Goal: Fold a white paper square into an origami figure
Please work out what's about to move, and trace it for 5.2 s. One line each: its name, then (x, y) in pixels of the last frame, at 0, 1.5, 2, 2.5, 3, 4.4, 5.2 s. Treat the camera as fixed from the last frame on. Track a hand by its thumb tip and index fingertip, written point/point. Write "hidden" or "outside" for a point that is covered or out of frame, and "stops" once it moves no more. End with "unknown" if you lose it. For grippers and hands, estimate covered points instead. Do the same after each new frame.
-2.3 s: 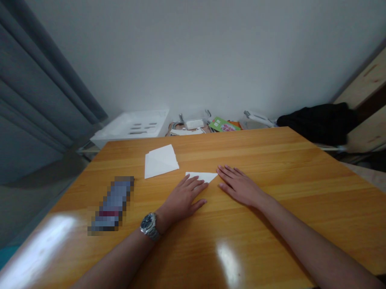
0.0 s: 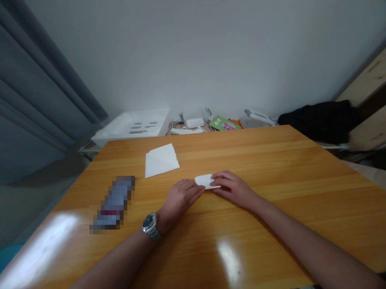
left hand: (202, 192)/(203, 191) (205, 199)/(208, 186) (205, 197)/(205, 188) (204, 195)/(203, 190) (210, 210)/(212, 196) (207, 207)/(214, 197) (209, 209)/(214, 200)
right hand: (215, 190)/(211, 185) (219, 194)/(213, 189) (218, 194)/(214, 192) (218, 191)/(215, 189) (219, 183)/(216, 183) (216, 182)/(218, 181) (215, 182)/(217, 181)

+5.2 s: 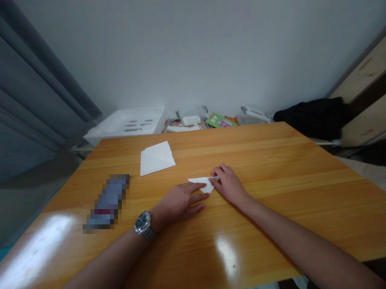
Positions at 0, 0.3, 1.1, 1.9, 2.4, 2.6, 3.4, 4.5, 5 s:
right hand: (211, 179)/(213, 178) (211, 179)/(213, 178) (211, 179)/(213, 178) (212, 182)/(211, 179) (217, 189)/(217, 189) (220, 190)/(218, 192) (218, 186)/(218, 190) (210, 182)/(212, 179) (210, 181)/(213, 179)

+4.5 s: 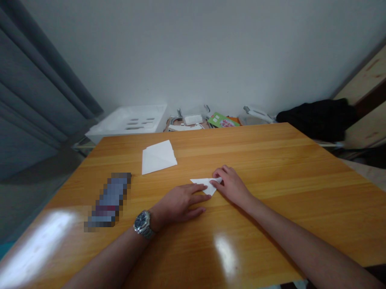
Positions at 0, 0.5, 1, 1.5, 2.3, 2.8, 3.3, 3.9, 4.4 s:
small folded white origami paper: (207, 185) (207, 185) (206, 183) (203, 177) stops
left hand: (203, 211)/(210, 198) (204, 210)/(211, 198) (205, 212)/(213, 196) (202, 206)/(207, 188) (201, 206)/(207, 192) (201, 206)/(206, 192) (203, 207)/(207, 192) (201, 203)/(204, 191) (200, 201)/(202, 192)
right hand: (212, 181)/(215, 179) (212, 181)/(215, 179) (212, 180)/(215, 179) (214, 192)/(207, 185) (216, 190)/(207, 185) (225, 175)/(218, 169) (217, 190)/(208, 179) (218, 194)/(209, 179) (227, 187)/(220, 173)

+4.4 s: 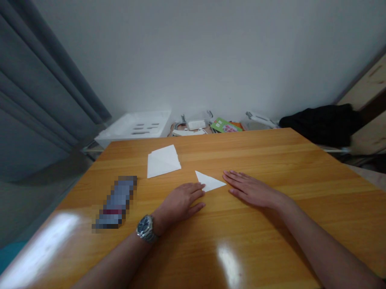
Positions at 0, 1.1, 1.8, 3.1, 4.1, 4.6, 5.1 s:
small folded white origami paper: (209, 182) (210, 185) (207, 188) (208, 192) (209, 190) (209, 188) (210, 186)
left hand: (203, 204)/(206, 196) (199, 193)/(199, 183) (205, 205)/(207, 190) (206, 200)/(208, 189) (205, 196)/(207, 191) (203, 193)/(205, 190) (201, 189)/(202, 188)
right hand: (231, 191)/(223, 177) (219, 211)/(209, 191) (219, 195)/(211, 185) (217, 191)/(212, 190) (216, 191)/(213, 191) (215, 197)/(211, 193) (217, 194)/(210, 189)

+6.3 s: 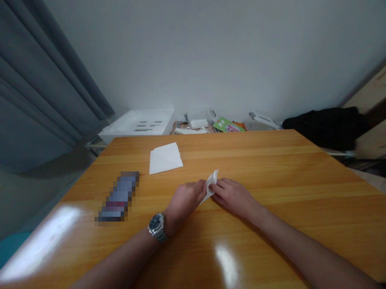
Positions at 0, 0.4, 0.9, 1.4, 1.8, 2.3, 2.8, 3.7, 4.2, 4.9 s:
small folded white origami paper: (210, 185) (209, 185) (211, 189) (213, 190) (213, 190) (212, 189) (210, 183) (211, 178) (211, 177) (213, 184)
left hand: (205, 188)/(203, 190) (205, 189)/(207, 186) (206, 193)/(210, 191) (207, 202)/(214, 193) (205, 200)/(212, 192) (209, 198)/(210, 194) (207, 197)/(208, 195) (212, 192)/(206, 177) (212, 190)/(208, 189) (215, 197)/(213, 192)
right hand: (214, 193)/(213, 192) (213, 192)/(212, 191) (215, 192)/(215, 192) (219, 192)/(218, 194) (219, 192)/(217, 194) (218, 193)/(216, 193) (217, 192)/(216, 193) (216, 187)/(218, 185) (216, 185)/(221, 167) (217, 183)/(217, 179)

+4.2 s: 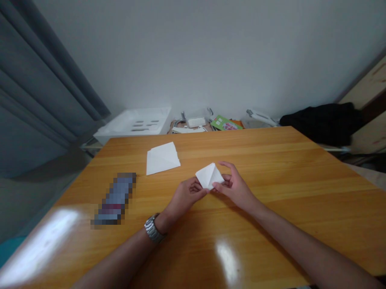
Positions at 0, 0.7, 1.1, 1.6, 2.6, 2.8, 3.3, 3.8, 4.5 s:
small folded white origami paper: (209, 177) (211, 183) (213, 181) (212, 185) (208, 194) (208, 192) (209, 195) (214, 186) (203, 177)
left hand: (210, 190)/(206, 189) (213, 197)/(211, 191) (206, 186)/(204, 186) (204, 184)/(202, 186) (204, 183)/(201, 185) (202, 181)/(199, 183) (201, 181)/(199, 186) (204, 198)/(210, 194) (206, 203)/(209, 186)
right hand: (214, 185)/(219, 166) (215, 183)/(215, 178) (217, 180)/(221, 181) (215, 183)/(215, 185) (212, 192)/(214, 194) (213, 188)/(214, 191) (213, 188)/(214, 192) (218, 180)/(218, 183) (215, 188)/(209, 179)

